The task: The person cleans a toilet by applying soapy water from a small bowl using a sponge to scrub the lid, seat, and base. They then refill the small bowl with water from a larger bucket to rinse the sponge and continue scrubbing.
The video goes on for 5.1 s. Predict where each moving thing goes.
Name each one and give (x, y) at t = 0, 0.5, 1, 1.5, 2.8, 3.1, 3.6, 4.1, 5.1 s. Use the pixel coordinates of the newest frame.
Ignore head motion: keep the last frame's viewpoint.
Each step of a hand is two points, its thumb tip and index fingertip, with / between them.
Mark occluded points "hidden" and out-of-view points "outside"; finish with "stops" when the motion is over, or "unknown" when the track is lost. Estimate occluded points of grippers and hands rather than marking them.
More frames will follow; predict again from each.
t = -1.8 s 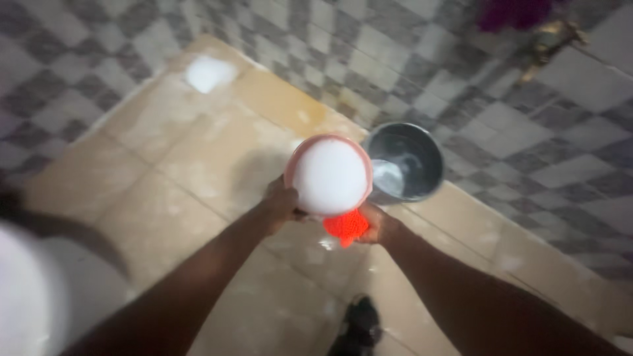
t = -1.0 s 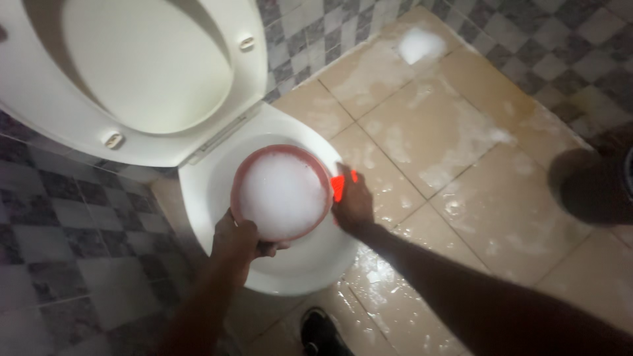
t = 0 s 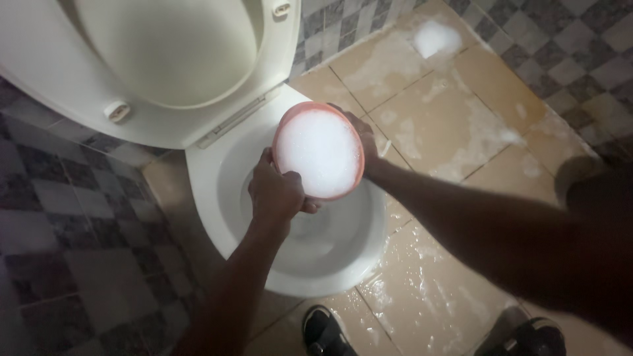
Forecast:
small pink bowl: (318, 151) (318, 159) (263, 165) (214, 203) (212, 151) (229, 129) (199, 153) (173, 202) (238, 172)
orange mesh sponge: (353, 142) (340, 112) (312, 101) (269, 129) (284, 137) (296, 139) (292, 155) (295, 158) (365, 64)
white toilet seat: (163, 54) (163, 54) (163, 54) (163, 54) (163, 54) (163, 54) (163, 54) (163, 54) (293, 82)
left hand: (288, 180)/(279, 151) (288, 194)/(291, 172) (251, 206)/(270, 192) (202, 250)/(203, 214) (198, 168)/(194, 149) (212, 145)/(209, 137) (178, 181)/(182, 163) (147, 243)/(164, 215) (174, 222)/(220, 195)
right hand: (343, 156)/(346, 116) (337, 125)/(346, 97) (294, 113)/(318, 78) (266, 129)/(277, 97) (274, 148)/(281, 121) (287, 146)/(285, 129) (275, 148)/(277, 132) (300, 128)/(305, 136) (365, 10)/(359, 14)

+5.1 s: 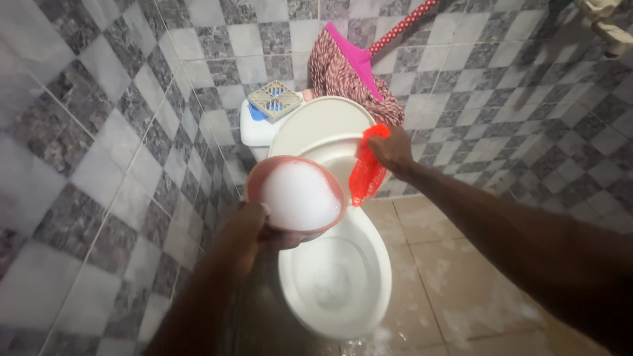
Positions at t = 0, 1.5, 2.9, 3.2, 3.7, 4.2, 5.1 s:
small pink bowl: (296, 196) (284, 286) (304, 275) (303, 272) (302, 271) (293, 246) (241, 251)
orange mesh sponge: (368, 166) (343, 289) (358, 263) (374, 233) (343, 262) (342, 259) (295, 220)
white toilet seat: (331, 163) (270, 275) stops
left hand: (262, 209)/(279, 207) (260, 321)/(252, 297) (276, 291)/(265, 259) (274, 291)/(265, 262) (282, 290)/(273, 260) (277, 265)/(277, 253) (226, 276)/(228, 253)
right hand: (372, 141)/(369, 141) (347, 269)/(344, 269) (332, 281)/(351, 246) (366, 237)/(373, 217) (320, 289)/(330, 254) (333, 274)/(346, 245) (291, 232)/(291, 212)

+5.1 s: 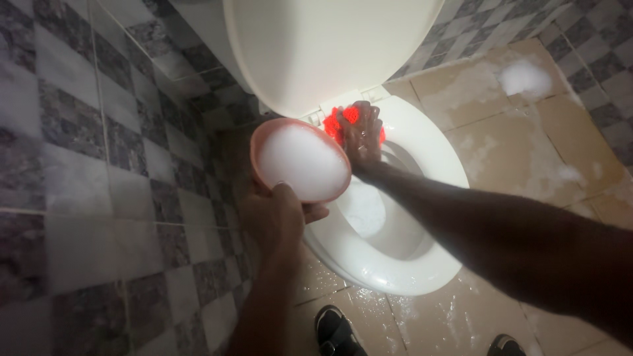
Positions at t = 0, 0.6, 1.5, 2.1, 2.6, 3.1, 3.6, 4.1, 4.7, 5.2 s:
small pink bowl: (300, 161) (295, 162) (298, 165) (299, 174) (299, 177) (343, 225) (371, 234) (380, 238) (378, 231) (372, 212)
orange mesh sponge: (346, 124) (350, 100) (350, 177) (387, 218) (355, 185) (408, 202) (401, 196) (424, 211) (409, 219) (446, 125)
left hand: (286, 193)/(282, 163) (281, 187)/(264, 164) (275, 186)/(251, 154) (275, 196)/(263, 171) (278, 214)/(262, 176) (317, 260)/(292, 219) (351, 259)/(317, 223) (361, 259)/(324, 220) (359, 259)/(316, 232) (347, 244)/(307, 201)
right hand: (341, 138)/(343, 114) (345, 107)/(343, 98) (339, 192)/(347, 175) (378, 222)/(387, 214) (319, 197)/(316, 174) (398, 219)/(399, 200) (396, 223)/(389, 194) (375, 247)/(370, 207) (395, 248)/(395, 216) (429, 130)/(438, 123)

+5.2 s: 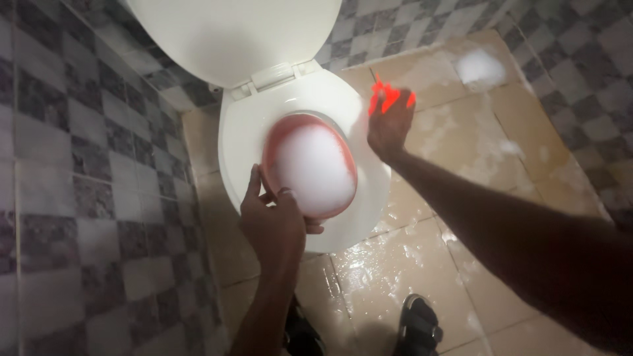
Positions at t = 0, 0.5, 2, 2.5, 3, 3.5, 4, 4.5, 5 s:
small pink bowl: (310, 166) (310, 139) (281, 106) (278, 102) (264, 96) (251, 106) (234, 142) (238, 145) (229, 168)
orange mesh sponge: (390, 96) (355, 98) (359, 92) (371, 86) (333, 62) (306, 65) (287, 122) (285, 128) (294, 168)
left hand: (287, 193)/(253, 163) (285, 160)/(271, 128) (264, 124)/(250, 103) (262, 120)/(244, 108) (250, 117)/(232, 98) (239, 127)/(204, 112) (225, 164)/(185, 148) (230, 170)/(195, 134) (211, 202)/(178, 174)
right hand: (375, 102)/(383, 94) (333, 129)/(340, 88) (338, 94)/(351, 75) (356, 95)/(358, 77) (332, 69)/(323, 58) (298, 76)/(300, 71) (278, 139)/(273, 129) (249, 173)/(251, 135) (272, 163)/(282, 159)

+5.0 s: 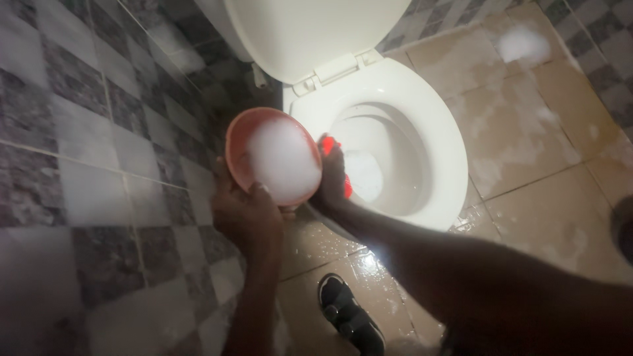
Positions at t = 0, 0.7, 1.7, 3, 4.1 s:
small pink bowl: (274, 157) (360, 213) (370, 226) (371, 81) (581, 229)
orange mesh sponge: (333, 158) (401, 221) (423, 206) (385, 132) (601, 280)
left hand: (257, 193)/(223, 163) (335, 238)/(320, 191) (357, 258)/(321, 219) (354, 80)/(367, 47) (565, 226)/(548, 187)
right hand: (312, 153)/(320, 149) (377, 228)/(381, 223) (421, 220)/(418, 201) (336, 120)/(355, 93) (620, 258)/(590, 267)

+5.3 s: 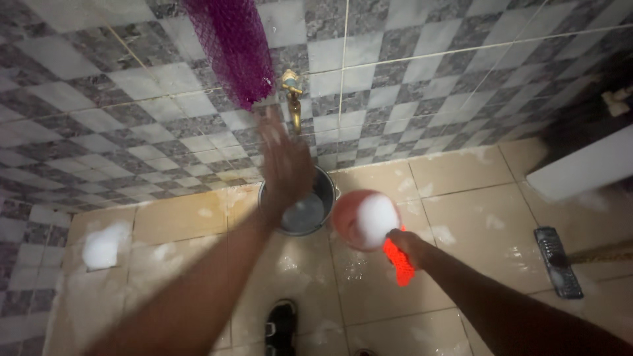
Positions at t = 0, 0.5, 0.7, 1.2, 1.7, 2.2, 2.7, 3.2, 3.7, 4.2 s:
small pink bowl: (365, 220) (348, 187) (353, 180) (357, 175) (357, 184) (339, 191) (322, 201) (296, 200) (310, 189) (304, 192)
orange mesh sponge: (399, 259) (357, 235) (351, 228) (356, 224) (357, 232) (351, 240) (336, 248) (321, 243) (325, 247) (325, 252)
brass tap handle: (293, 89) (290, 102) (288, 108) (278, 91) (285, 93) (290, 106) (301, 100) stops
left hand: (306, 148)/(286, 133) (292, 112)/(300, 108) (296, 129)/(300, 128) (290, 104)/(282, 100) (298, 110)/(292, 96) (297, 95)/(297, 104) (286, 190)/(287, 201) (308, 192)/(313, 198) (295, 193)/(300, 199) (293, 192)/(299, 197)
right hand: (388, 233)/(386, 242) (359, 209)/(354, 215) (359, 204)/(353, 208) (363, 201)/(359, 206) (362, 209)/(357, 214) (352, 215)/(346, 221) (335, 224)/(327, 232) (316, 211)/(314, 229) (316, 222)/(316, 233) (315, 227)/(316, 238)

